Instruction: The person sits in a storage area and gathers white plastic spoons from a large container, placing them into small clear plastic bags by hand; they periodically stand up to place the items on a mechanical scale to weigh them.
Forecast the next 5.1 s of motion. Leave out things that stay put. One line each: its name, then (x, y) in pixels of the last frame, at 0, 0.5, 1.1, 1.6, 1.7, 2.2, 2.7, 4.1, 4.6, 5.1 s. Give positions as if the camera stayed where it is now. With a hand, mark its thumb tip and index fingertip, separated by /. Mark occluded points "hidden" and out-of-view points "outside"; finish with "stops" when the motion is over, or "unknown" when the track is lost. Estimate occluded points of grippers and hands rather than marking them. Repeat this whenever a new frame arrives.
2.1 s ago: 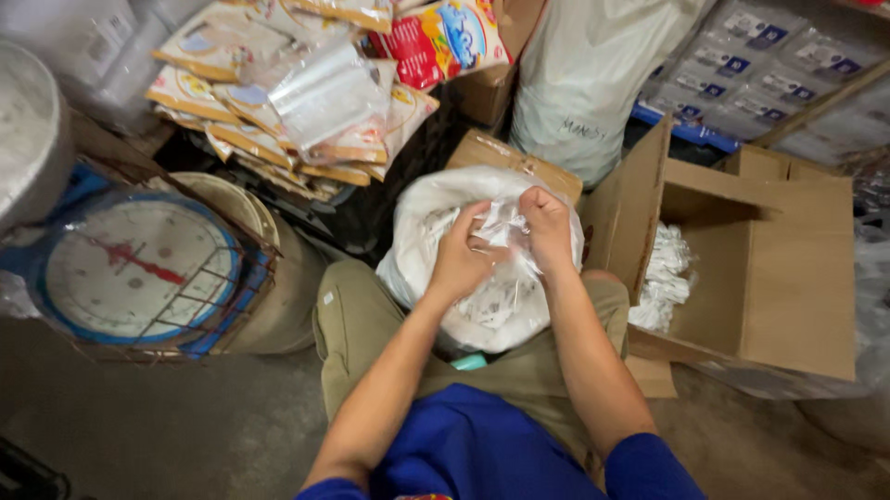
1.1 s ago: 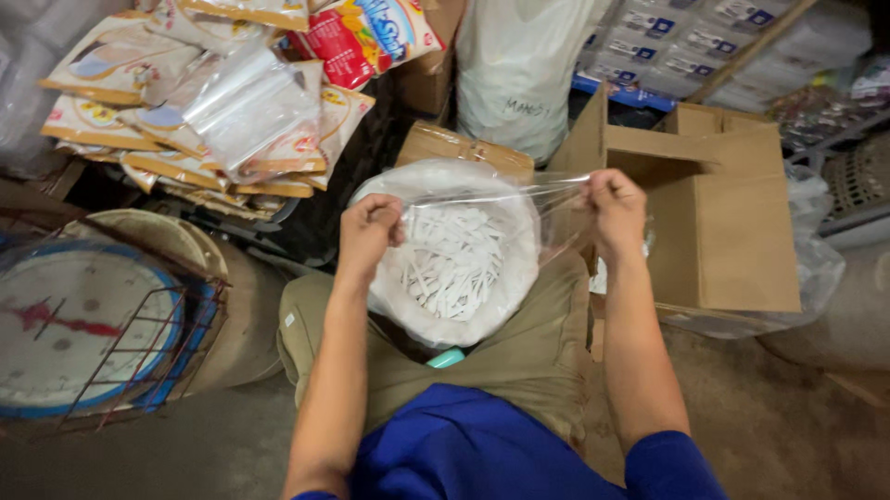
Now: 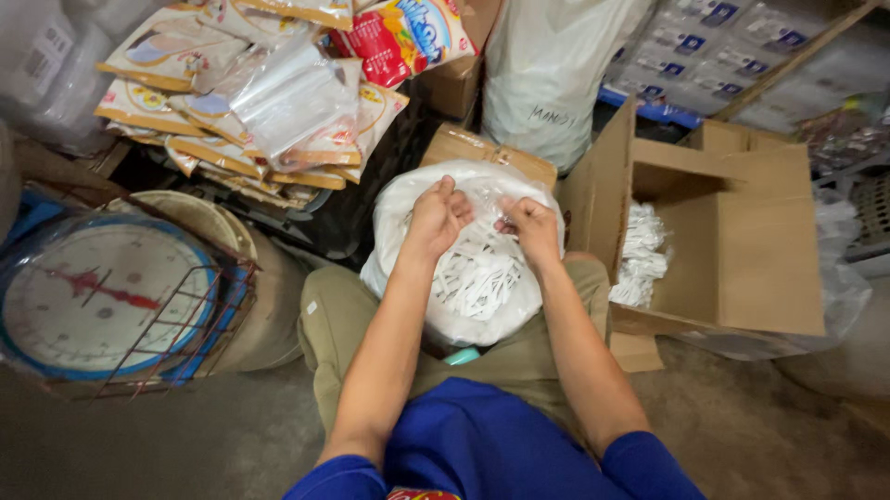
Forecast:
small clear plastic bag: (483, 229) (490, 237) (482, 240) (473, 254) (475, 254) (440, 268) (461, 264) hidden hidden hidden
bunch of white plastic spoons: hidden hidden hidden hidden hidden hidden (501, 221) (449, 214) (489, 222) (499, 234)
left hand: (452, 176)/(457, 183) (454, 194)/(453, 197) (463, 222)/(457, 214) (419, 221)/(426, 220) (422, 231)/(425, 224) (415, 241)/(415, 233) (452, 239)/(457, 217) (456, 227)/(449, 224) (506, 241)/(485, 215) (494, 236)/(487, 223)
right hand: (511, 197)/(513, 215) (527, 221)/(540, 233) (511, 234)/(519, 223) (531, 233)/(534, 227) (528, 234)/(532, 230) (471, 275)/(462, 242) (510, 234)/(503, 215) (499, 262)/(495, 229) (513, 236)/(512, 225) (501, 218)/(494, 226)

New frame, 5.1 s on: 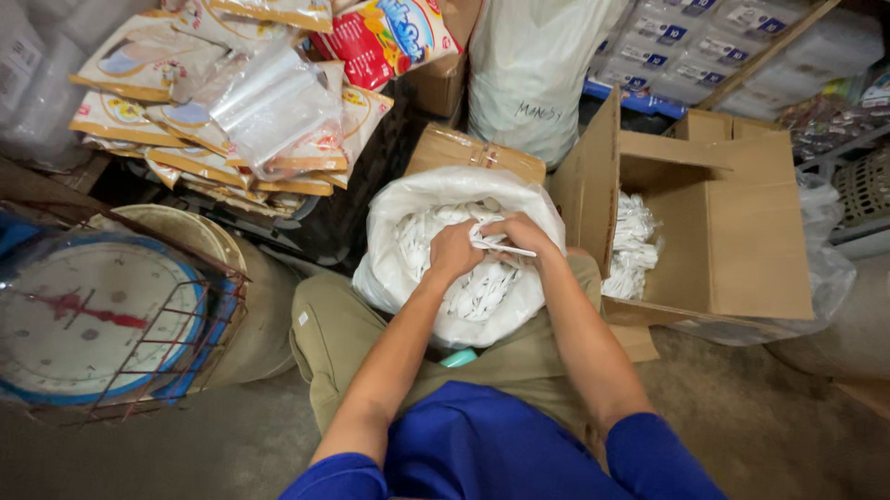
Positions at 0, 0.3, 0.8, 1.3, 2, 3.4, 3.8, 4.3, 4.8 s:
bunch of white plastic spoons: (489, 237) (460, 231) (457, 234) (484, 244) (441, 236) (460, 244) (478, 245) (481, 260) (490, 250)
left hand: (485, 240)/(477, 228) (472, 239)/(453, 230) (481, 250)/(471, 251) (493, 276)/(484, 235) (456, 238)/(457, 239) (483, 258)/(479, 246) (495, 265)/(491, 252) (494, 263)/(488, 249) (500, 268)/(496, 252)
right hand: (491, 222)/(485, 230) (499, 231)/(498, 231) (486, 288)/(482, 276) (485, 260)/(483, 244) (460, 299)/(457, 269) (476, 272)/(488, 222) (460, 250)/(478, 218) (469, 262)/(473, 241) (492, 228)/(498, 210)

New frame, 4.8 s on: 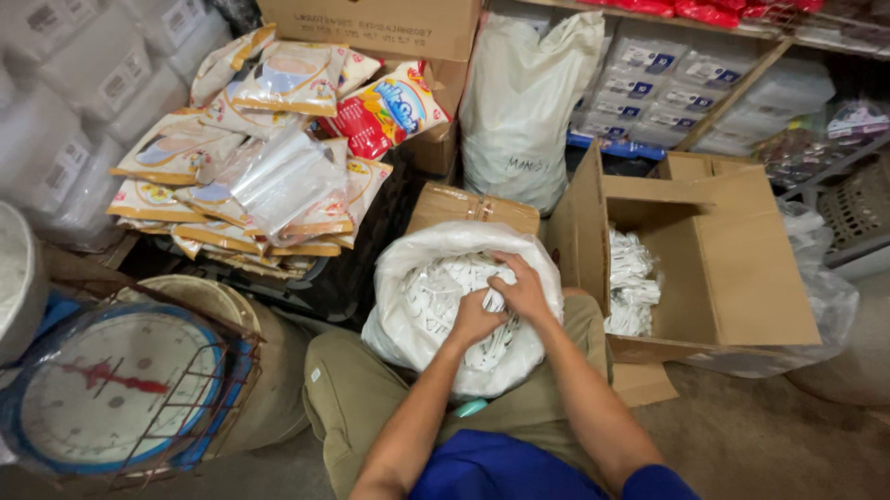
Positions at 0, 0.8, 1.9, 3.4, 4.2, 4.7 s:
small clear plastic bag: hidden hidden hidden hidden (471, 283) (477, 322)
bunch of white plastic spoons: (494, 297) (497, 301) (508, 283) (495, 291) (514, 256) (487, 314)
left hand: (504, 314)/(500, 299) (438, 290)/(439, 270) (504, 327)/(477, 269) (478, 300)/(452, 296) (454, 282)/(453, 274) (471, 304)/(480, 280)
right hand: (493, 276)/(497, 259) (489, 309)/(494, 293) (496, 284)/(501, 277) (488, 296)/(494, 287) (491, 270)/(497, 262) (469, 324)/(468, 307)

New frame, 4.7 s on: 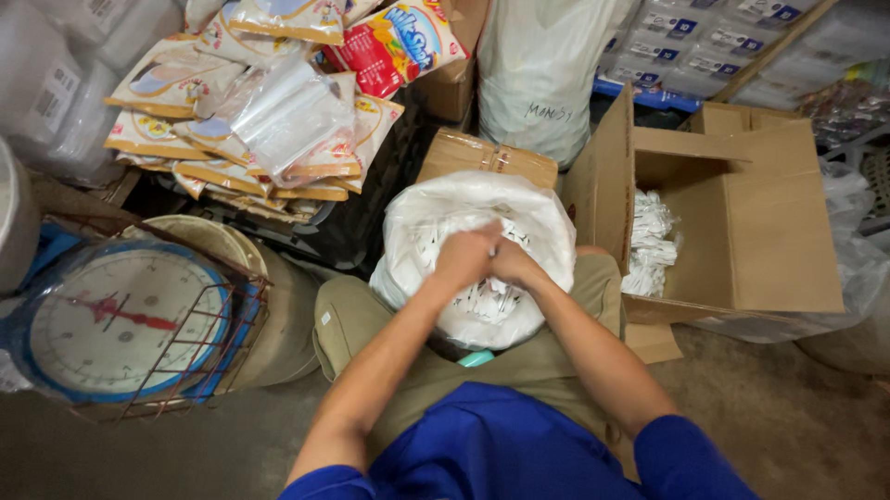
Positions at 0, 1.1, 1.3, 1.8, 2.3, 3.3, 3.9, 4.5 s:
small clear plastic bag: (489, 271) (482, 257) (481, 256) (492, 253) (497, 225) (509, 180) (503, 208) (490, 243)
bunch of white plastic spoons: (501, 264) (494, 254) (499, 258) (498, 250) (504, 230) (506, 197) (499, 224) (488, 250)
left hand: (486, 252)/(498, 229) (475, 270)/(482, 229) (476, 267)/(479, 222) (497, 262)/(495, 220) (501, 227)/(508, 200) (464, 186)/(463, 181) (485, 199)/(485, 193) (452, 210)/(459, 215)
right hand: (481, 273)/(481, 256) (504, 236)/(486, 245) (497, 243)/(490, 259) (519, 265)/(527, 250) (499, 245)/(517, 179) (592, 160)/(584, 159) (520, 197)/(524, 192) (515, 218)/(510, 223)

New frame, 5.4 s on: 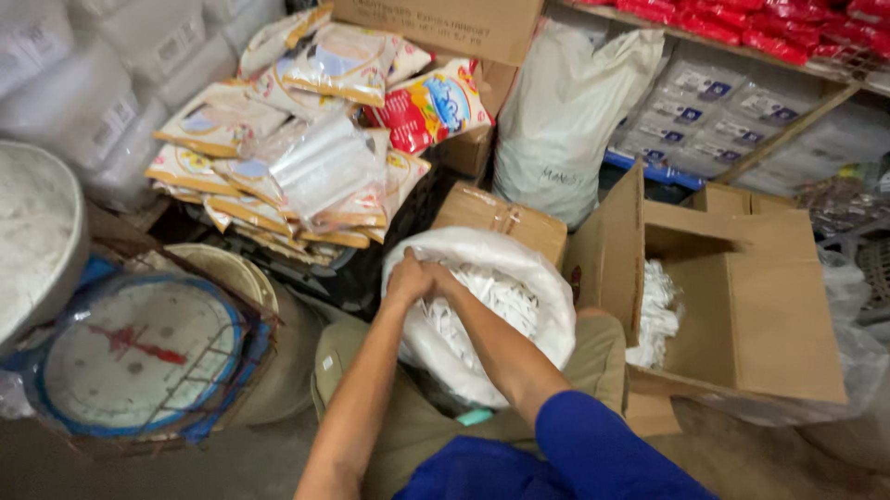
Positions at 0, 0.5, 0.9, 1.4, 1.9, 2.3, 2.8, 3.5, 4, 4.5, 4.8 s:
bunch of white plastic spoons: hidden hidden hidden (464, 286) (472, 272) (512, 280) (487, 279) (521, 288) (493, 258) (508, 270) (516, 282)
left hand: (428, 271)/(404, 246) (472, 311)/(460, 249) (457, 299)/(448, 262) (463, 274)/(457, 273) (487, 287)/(468, 268) (503, 292)/(499, 276) (508, 265)/(500, 262) (533, 299)/(531, 277) (525, 254)/(520, 250) (519, 261)/(518, 253) (519, 271)/(531, 272)
right hand: (416, 297)/(414, 282) (457, 281)/(455, 272) (480, 274)/(475, 266) (466, 295)/(475, 269) (493, 285)/(493, 276) (514, 280)/(510, 274) (531, 274)/(511, 277) (507, 280)/(512, 245) (571, 253)/(552, 233) (518, 286)/(523, 264) (528, 294)/(528, 283)

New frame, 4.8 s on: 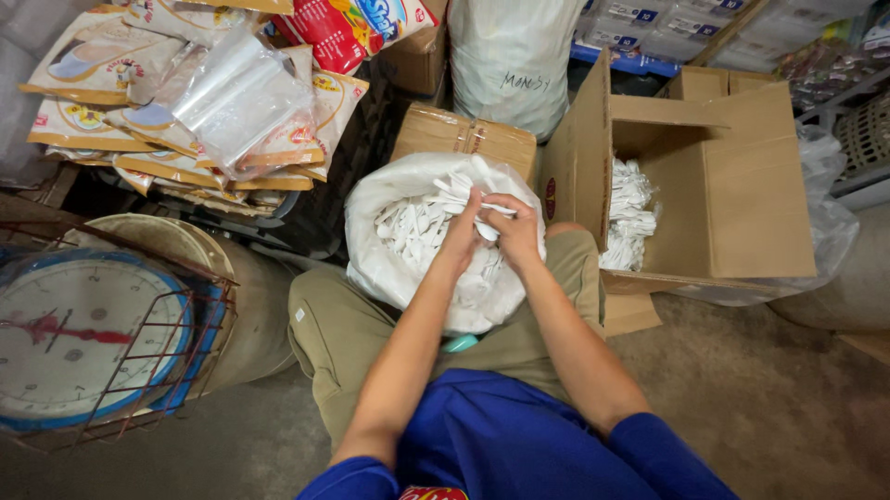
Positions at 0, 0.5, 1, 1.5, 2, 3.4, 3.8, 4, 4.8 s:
small clear plastic bag: (477, 282) (478, 278) (473, 272) (477, 254) (489, 253) (474, 197) (487, 200) (494, 202) (495, 233)
bunch of white plastic spoons: (470, 204) (486, 215) (493, 232) (488, 245) (491, 239) (463, 197) (476, 201) (483, 206) (480, 239)
left hand: (471, 192)/(485, 191) (471, 271)/(473, 270) (456, 255)/(460, 240) (470, 238)/(475, 205) (477, 260)/(490, 210) (441, 208)/(428, 169) (429, 193)/(440, 183) (446, 199)/(457, 188) (386, 215)/(388, 221)
right hand: (485, 215)/(484, 204) (501, 223)/(499, 211) (510, 245)/(513, 235) (497, 270)/(494, 254) (487, 227)/(482, 224) (490, 171)/(497, 163) (518, 176)/(535, 153) (523, 164)/(529, 164) (533, 183)/(533, 182)

